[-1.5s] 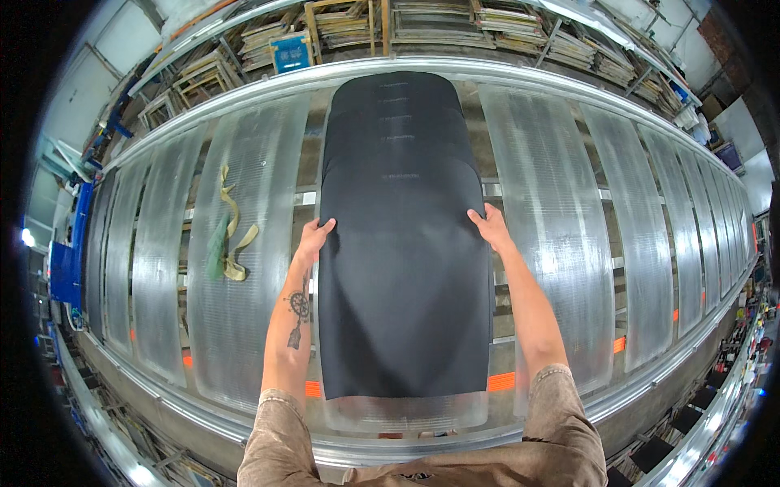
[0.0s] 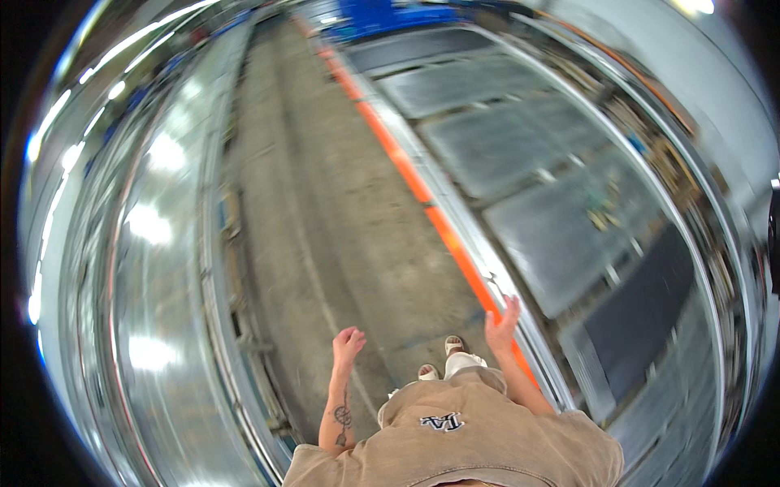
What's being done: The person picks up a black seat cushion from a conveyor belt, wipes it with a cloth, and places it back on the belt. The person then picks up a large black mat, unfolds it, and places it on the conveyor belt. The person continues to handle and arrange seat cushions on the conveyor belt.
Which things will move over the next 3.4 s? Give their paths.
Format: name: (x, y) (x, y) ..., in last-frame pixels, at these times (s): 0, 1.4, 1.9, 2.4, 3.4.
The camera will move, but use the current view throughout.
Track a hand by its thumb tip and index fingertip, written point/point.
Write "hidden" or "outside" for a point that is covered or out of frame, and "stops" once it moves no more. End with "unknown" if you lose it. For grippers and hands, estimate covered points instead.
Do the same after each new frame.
left hand: (358, 332)/(358, 329) (292, 343)/(296, 346) (292, 393)/(296, 395) (345, 430)/(354, 431) outside
right hand: (492, 314)/(508, 298) (251, 277)/(266, 279) (228, 348)/(231, 349) (251, 430)/(252, 433) (274, 477)/(274, 468)

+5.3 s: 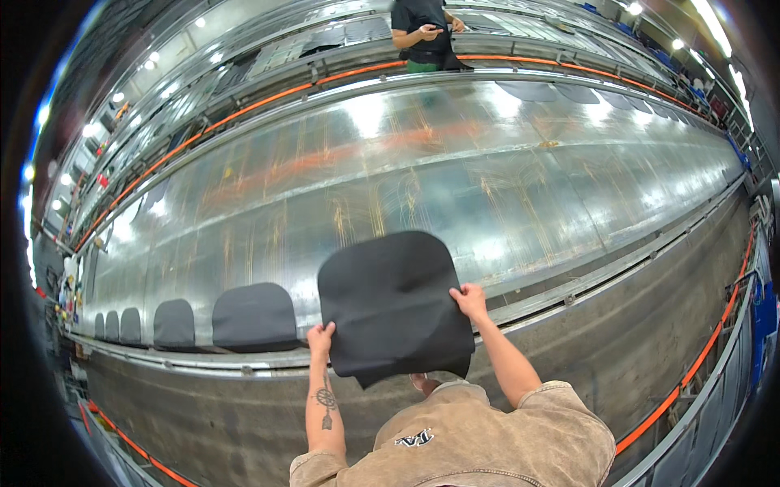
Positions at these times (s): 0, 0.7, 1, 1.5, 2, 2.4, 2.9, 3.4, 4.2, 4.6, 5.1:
black rounded seat cover sheet: (394, 307) (388, 305) (390, 306) (390, 308) (388, 307) (389, 309) (388, 310) (381, 300) (275, 403) (215, 438) (219, 336)
left hand: (331, 325)/(329, 326) (334, 332)/(320, 335) (336, 331)/(325, 335) (333, 331)/(326, 332) (325, 316)/(328, 317) (330, 321)/(336, 324) (329, 320)/(333, 321) (278, 297)/(281, 297) (212, 392)/(215, 389) (180, 423)/(185, 419) (197, 348)/(199, 343)
right hand: (449, 290)/(457, 294) (442, 303)/(454, 298) (446, 302)/(456, 299) (446, 302)/(453, 300) (447, 292)/(448, 294) (442, 300)/(441, 303) (439, 294)/(436, 296) (452, 264)/(446, 273) (366, 379)/(362, 379) (281, 407)/(282, 407) (274, 328)/(281, 331)

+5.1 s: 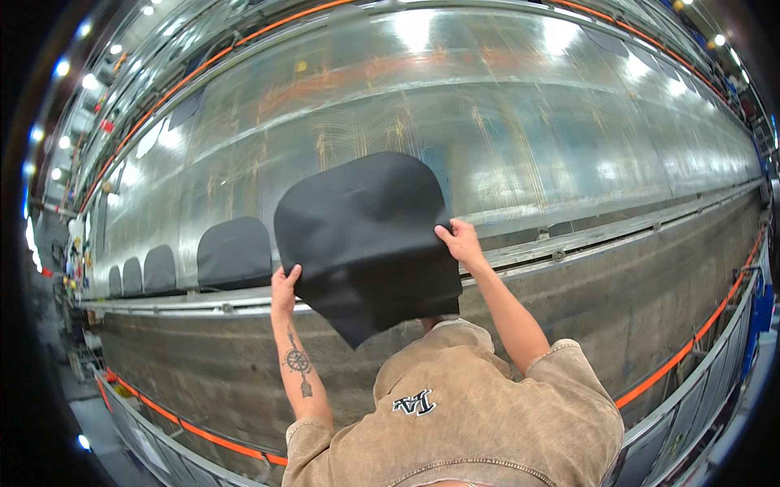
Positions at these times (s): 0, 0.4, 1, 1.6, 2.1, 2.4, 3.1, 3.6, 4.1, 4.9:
black rounded seat cover sheet: (367, 243) (370, 245) (372, 246) (378, 244) (373, 249) (367, 243) (366, 322) (247, 358) (195, 317) (246, 271)
left hand: (297, 270)/(298, 263) (318, 261)/(313, 261) (321, 260)/(304, 258) (315, 250)/(321, 251) (311, 252)/(322, 256) (301, 236)/(301, 234) (280, 268)/(287, 257) (193, 359)/(197, 351) (158, 328)/(164, 324) (216, 280)/(210, 279)
right hand: (434, 230)/(439, 234) (432, 244)/(440, 244) (432, 239)/(443, 238) (429, 232)/(434, 234) (423, 236)/(423, 241) (409, 223)/(416, 224) (406, 338)/(405, 325) (271, 375)/(275, 364) (217, 303)/(219, 296) (279, 273)/(293, 272)

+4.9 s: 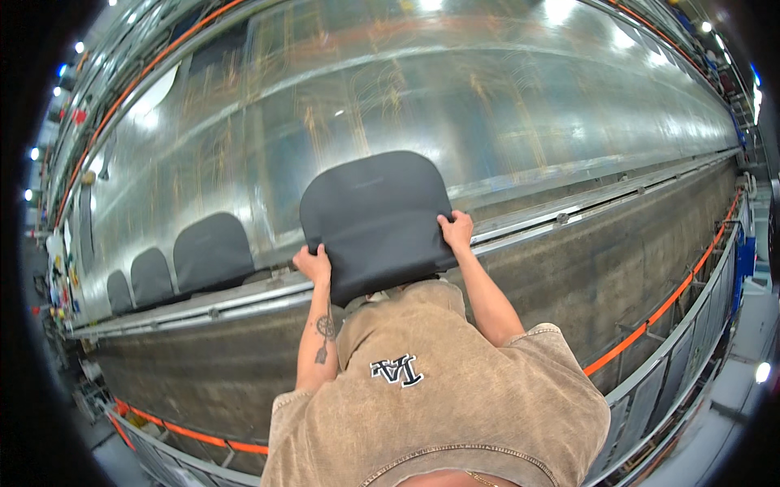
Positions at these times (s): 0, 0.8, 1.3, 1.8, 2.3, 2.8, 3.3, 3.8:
black rounded seat cover sheet: (379, 223) (381, 221) (376, 228) (276, 302) (194, 367) (219, 276) stops
left hand: (320, 245)/(307, 246) (319, 237)/(313, 233) (328, 232)/(326, 232) (230, 344)/(234, 329) (164, 378)/(167, 369) (194, 292)/(196, 290) stops
right hand: (438, 216)/(451, 214) (442, 211)/(450, 207) (445, 205)/(443, 208) (386, 297)/(384, 291) (221, 339)/(226, 334) (255, 270)/(266, 267) (259, 267)/(270, 268) (257, 269)/(266, 264)

